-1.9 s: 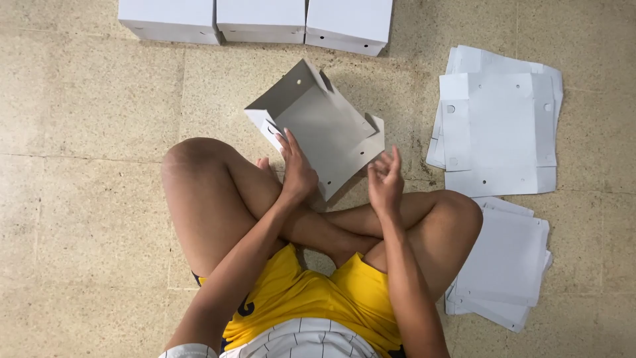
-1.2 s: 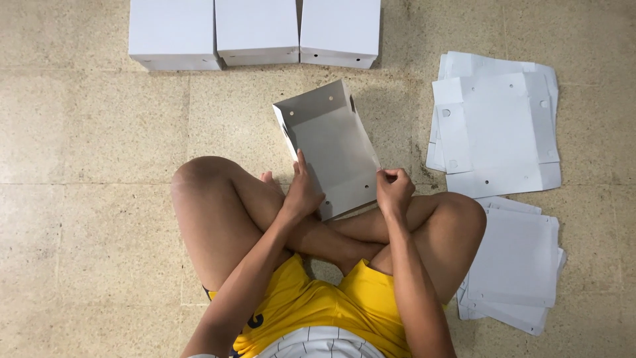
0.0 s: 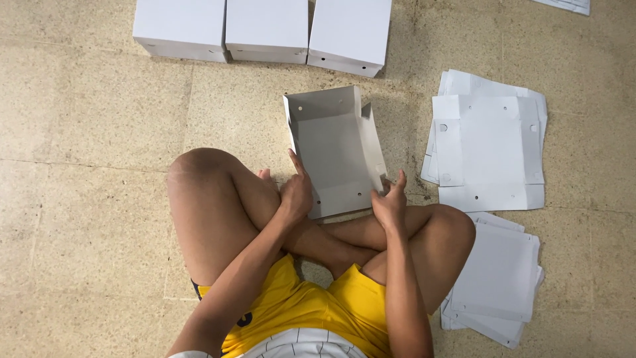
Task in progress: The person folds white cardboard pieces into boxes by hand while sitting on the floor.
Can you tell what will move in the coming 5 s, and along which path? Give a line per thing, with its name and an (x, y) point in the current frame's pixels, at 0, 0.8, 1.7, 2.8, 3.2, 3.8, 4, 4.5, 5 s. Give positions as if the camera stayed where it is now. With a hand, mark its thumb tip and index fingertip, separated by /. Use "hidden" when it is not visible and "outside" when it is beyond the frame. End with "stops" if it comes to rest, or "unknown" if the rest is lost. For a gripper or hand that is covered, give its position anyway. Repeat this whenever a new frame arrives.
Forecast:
partly folded white cardboard box with grey interior: (334, 154) (338, 155) (347, 143) (330, 139) (337, 146) (335, 133) (341, 138) (347, 144) (349, 150)
left hand: (304, 193)/(290, 155) (330, 193)/(295, 158) (314, 161)/(297, 136) (316, 196)/(321, 194) (313, 197)/(320, 193) (315, 164)/(298, 131) (317, 163)/(306, 146) (324, 180)/(320, 176) (334, 188)/(329, 185)
right hand: (372, 189)/(402, 170) (382, 177)/(385, 187) (371, 187)/(385, 172) (390, 182)/(413, 180) (401, 173)/(410, 171) (362, 177)/(376, 163) (369, 172)/(379, 163) (376, 170)/(380, 163) (359, 201)/(391, 193)

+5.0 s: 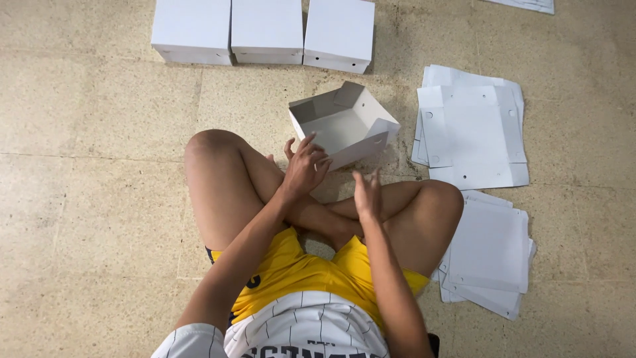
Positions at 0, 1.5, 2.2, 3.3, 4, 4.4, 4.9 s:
partly folded white cardboard box with grey interior: (343, 125) (322, 129) (315, 123) (317, 122) stops
left hand: (332, 160)/(327, 159) (336, 185)/(343, 175) (331, 170)/(334, 168) (325, 169)/(331, 166) (329, 165)/(333, 168) (328, 169)/(332, 170) (327, 171)/(332, 171)
right hand: (355, 170)/(383, 165) (344, 172)/(340, 173) (335, 172)/(329, 175) (337, 173)/(334, 174) (330, 177)/(328, 183) stops

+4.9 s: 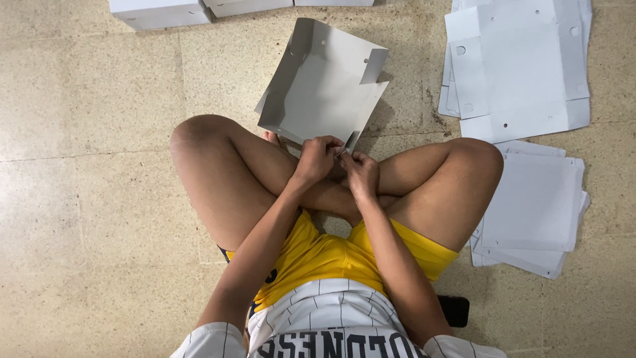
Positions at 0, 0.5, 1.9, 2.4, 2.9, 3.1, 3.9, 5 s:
partly folded white cardboard box with grey interior: (323, 87) (320, 88) (328, 98) (321, 102) (318, 93) (317, 94) (307, 103) (306, 103)
left hand: (336, 146)/(342, 145) (337, 146)/(341, 147) (342, 164)/(340, 158) (344, 160)/(343, 128) (361, 128)/(361, 116) (353, 127)/(359, 118) (355, 108)/(360, 111) (356, 113)/(361, 101)
right hand: (340, 150)/(341, 157) (341, 158)/(345, 155) (389, 116)/(401, 84) (381, 116)/(380, 103) (372, 100)/(373, 102) (375, 104)/(396, 81) (362, 106)/(367, 110) (371, 112)/(371, 121)

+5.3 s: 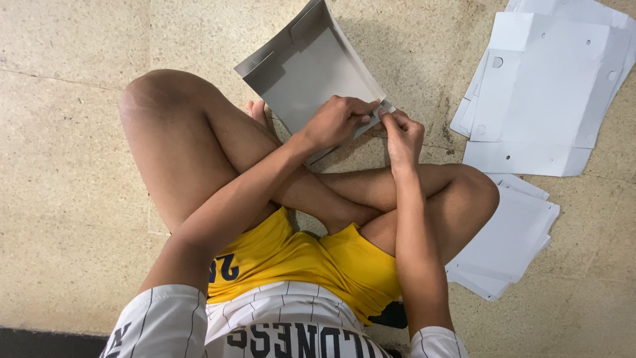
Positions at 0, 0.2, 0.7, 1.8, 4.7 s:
partly folded white cardboard box with grey interior: (311, 80) (310, 80) (310, 78) (325, 71) (345, 60)
left hand: (370, 116)/(377, 107) (372, 121)/(379, 111) (365, 114)/(377, 103) (352, 127)/(366, 125) (343, 134)/(352, 115)
right hand: (382, 115)/(381, 129) (382, 117)/(381, 129) (378, 114)/(380, 109) (387, 114)/(393, 102) outside

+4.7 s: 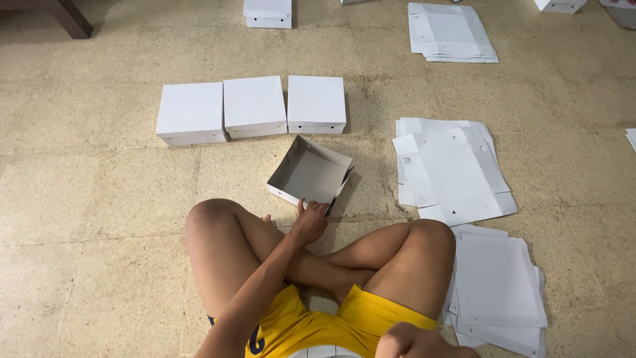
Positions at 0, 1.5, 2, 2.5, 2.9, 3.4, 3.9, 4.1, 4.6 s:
left hand: (324, 220)/(327, 207) (326, 218)/(328, 206) (325, 217)/(328, 206) (324, 217)/(328, 206) (335, 216)/(339, 202) (346, 217)/(352, 216) (347, 218)/(351, 218) (348, 216)/(351, 218) (346, 216)/(345, 216)

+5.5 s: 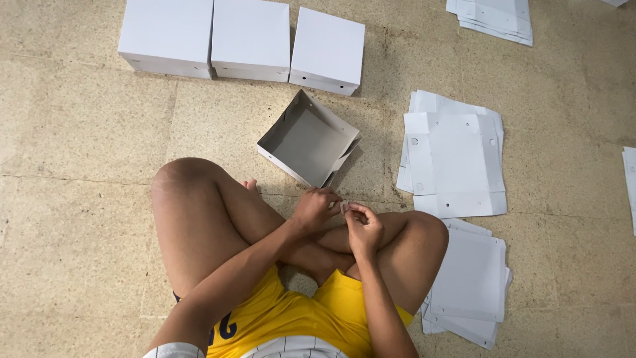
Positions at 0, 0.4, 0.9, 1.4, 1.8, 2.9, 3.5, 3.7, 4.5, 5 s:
right hand: (346, 210)/(351, 206) (349, 209)/(356, 201) (347, 209)/(359, 202) (348, 206)/(361, 202) (347, 206)/(359, 202) (349, 207)/(363, 202) (350, 209)/(370, 198) stops

